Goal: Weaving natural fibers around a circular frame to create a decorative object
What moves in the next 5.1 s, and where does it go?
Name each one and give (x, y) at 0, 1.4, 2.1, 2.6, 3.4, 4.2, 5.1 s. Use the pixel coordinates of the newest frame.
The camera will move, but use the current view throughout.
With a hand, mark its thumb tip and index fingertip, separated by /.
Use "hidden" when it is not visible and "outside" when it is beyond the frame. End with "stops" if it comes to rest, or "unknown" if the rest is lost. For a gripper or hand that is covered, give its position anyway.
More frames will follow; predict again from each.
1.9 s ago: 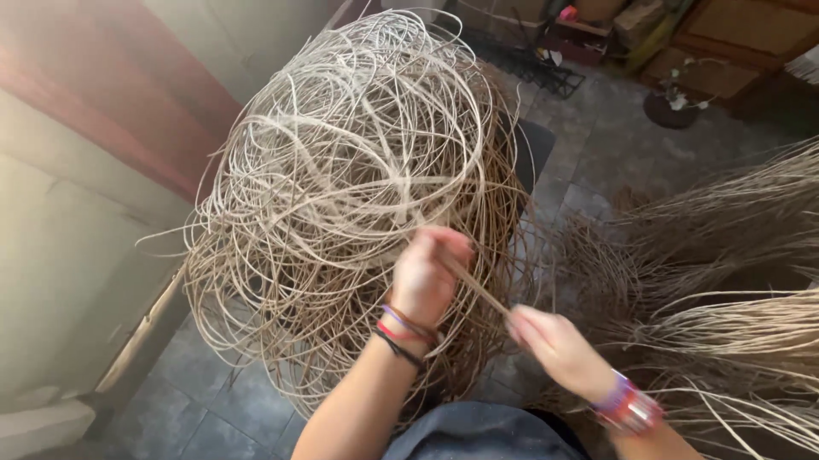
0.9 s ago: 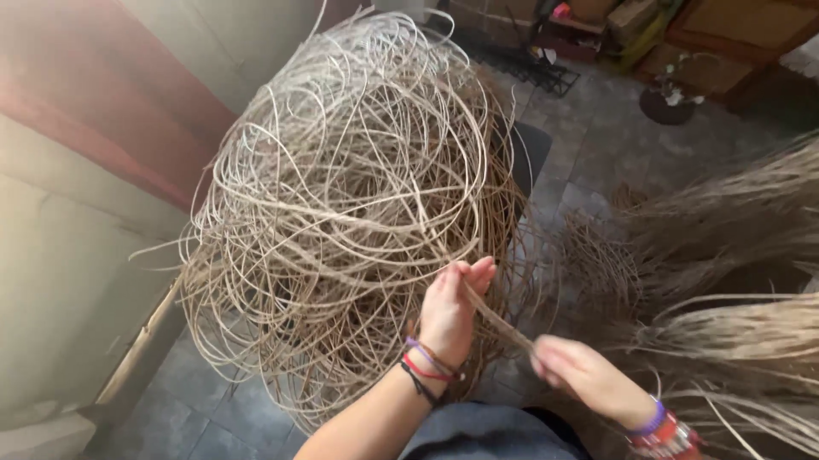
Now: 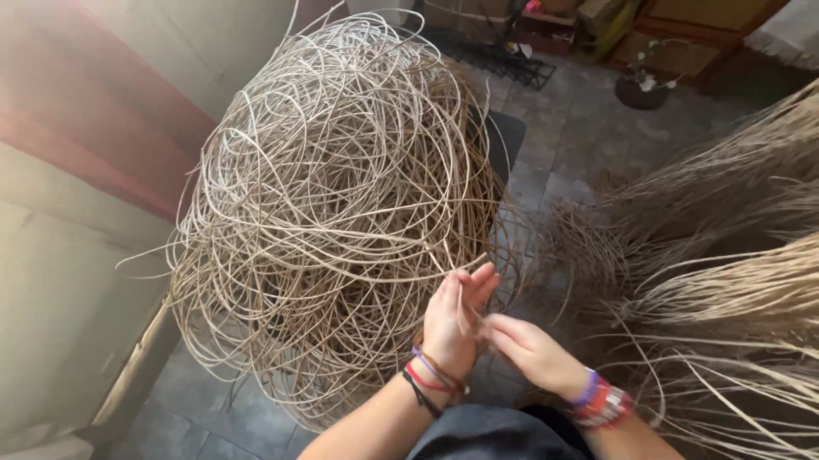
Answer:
tan fiber strand: (468, 310) outside outside outside outside outside outside
left hand: (453, 273)/(466, 277) outside outside outside outside outside outside
right hand: (490, 336)/(484, 350) outside outside outside outside outside outside

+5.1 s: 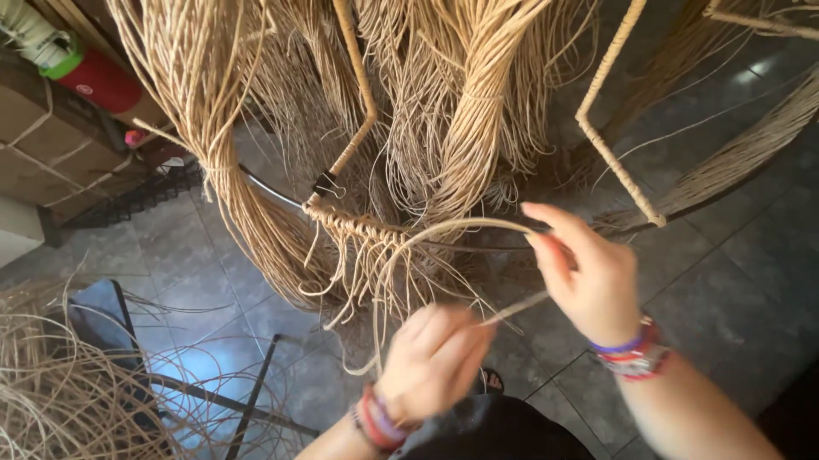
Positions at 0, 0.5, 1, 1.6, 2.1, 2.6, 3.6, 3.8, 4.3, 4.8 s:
tan fiber strand: (493, 224) (520, 254) (518, 265) (506, 268) (501, 276) (498, 282) (497, 285) (494, 283) (491, 285) (488, 287)
left hand: (475, 339)/(479, 318) (491, 287)/(485, 286) (514, 287)/(514, 295) (515, 300)/(510, 289) (494, 305)/(501, 327) (511, 330)/(514, 350) (511, 342)/(516, 359) (507, 324)/(516, 339) (507, 301)/(517, 312) (488, 343)/(489, 355)
right hand: (535, 237)/(524, 224) (519, 293)/(533, 256) (527, 304)/(535, 304) (521, 301)/(520, 295) (512, 292)/(502, 286) (515, 290)/(500, 282) (512, 292)/(498, 284) (513, 293)/(499, 284) (512, 293)/(497, 283) (508, 295)/(493, 282)

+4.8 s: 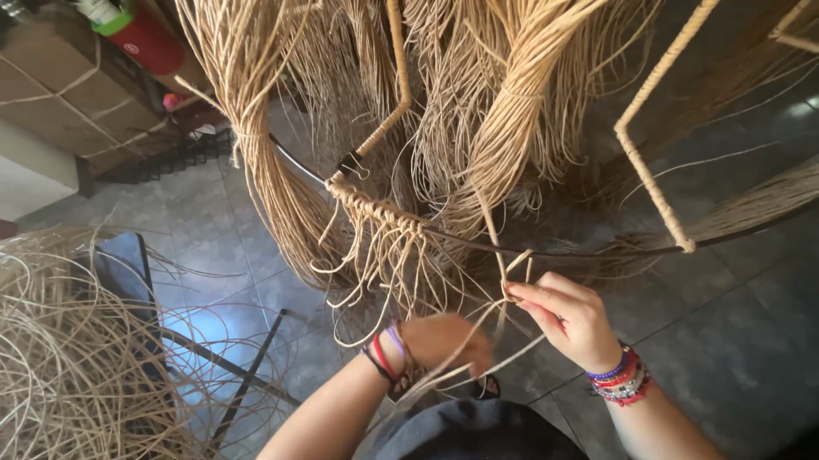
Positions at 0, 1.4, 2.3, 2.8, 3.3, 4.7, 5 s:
tan fiber strand: (504, 290) (469, 282) (478, 275) (474, 274) (437, 267) hidden hidden
left hand: (496, 346)/(495, 358) (421, 196)/(430, 242) (429, 279)/(455, 275) (411, 269)/(423, 315) (417, 299)/(424, 302) outside outside
right hand: (523, 300)/(510, 285) (492, 299)/(479, 290) (493, 312)/(477, 306) (502, 259)/(511, 258) (513, 263)/(518, 253) outside outside

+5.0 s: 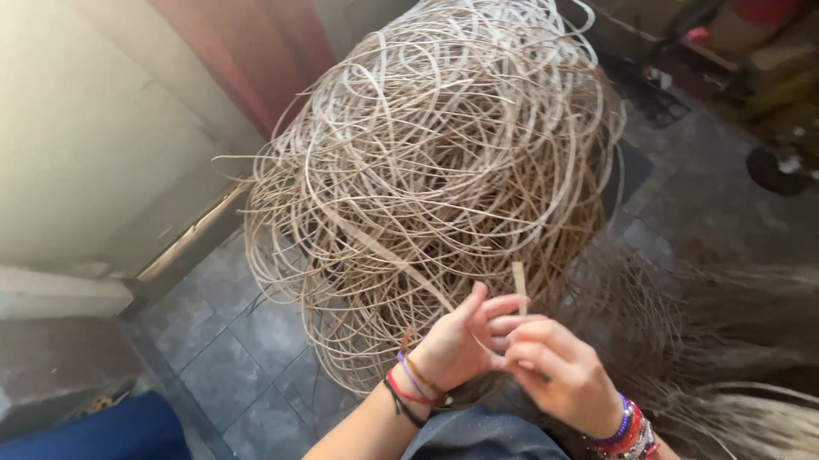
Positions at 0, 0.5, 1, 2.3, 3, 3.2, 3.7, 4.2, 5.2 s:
tan fiber strand: (429, 284) (591, 316) outside outside outside outside outside outside outside
left hand: (479, 284)/(525, 301) (610, 427)/(589, 458) (671, 444)/outside outside outside outside outside outside outside
right hand: (508, 362)/(511, 359) (609, 382)/(563, 360) outside outside outside outside outside outside outside

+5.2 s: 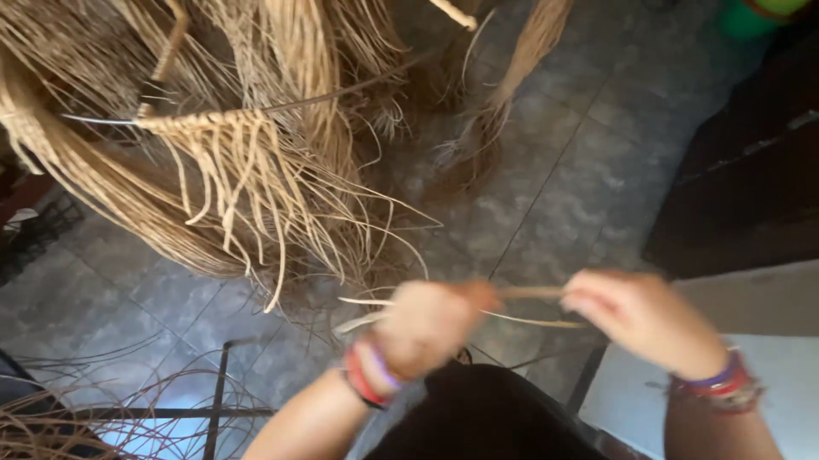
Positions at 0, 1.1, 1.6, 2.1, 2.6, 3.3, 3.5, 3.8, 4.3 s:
tan fiber strand: (527, 293) (444, 271) (386, 243) (385, 215) (394, 201) (383, 178) (351, 112) (328, 106) (382, 141)
left hand: (492, 313)/(475, 313) (421, 296)/(411, 300) (361, 262)/(370, 245) (378, 223)/(373, 202) (315, 207)/(328, 200) (315, 213)/(315, 187) (296, 194)/(299, 186) (352, 150)/(328, 107) (412, 186)/(401, 196)
right hand: (571, 308)/(574, 313) (468, 265)/(479, 266) (409, 242)/(416, 246) (402, 216)/(403, 216) (464, 195)/(467, 208) (438, 153)/(430, 146) (388, 106)/(366, 86) (345, 96)/(342, 91) (417, 186)/(390, 172)

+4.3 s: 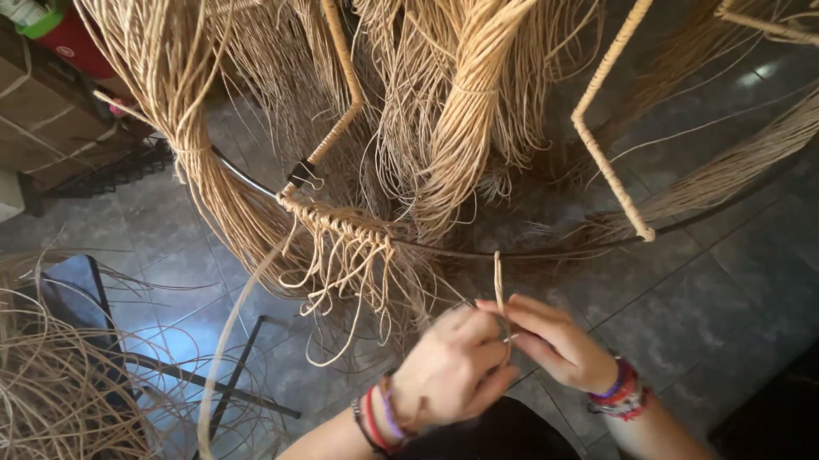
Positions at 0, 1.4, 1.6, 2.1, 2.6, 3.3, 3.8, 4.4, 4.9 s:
tan fiber strand: (498, 281) (509, 281) (512, 287) (508, 292) (503, 292) (500, 287) (493, 298) (472, 280) (462, 288)
left hand: (512, 360)/(495, 360) (497, 335)/(489, 271) (489, 301)/(477, 291) (487, 311)/(473, 295) (477, 328)/(460, 290) (454, 322)/(453, 311) (421, 377)/(419, 335) (457, 327)/(474, 297) (391, 218)/(413, 270)
right hand: (513, 337)/(490, 307) (512, 306)/(512, 318) (510, 309)/(512, 318) (505, 312)/(507, 323) (506, 310)/(498, 315) (502, 311)/(490, 321) (494, 313)/(470, 314) (480, 314)/(474, 305) (481, 301)/(483, 297)

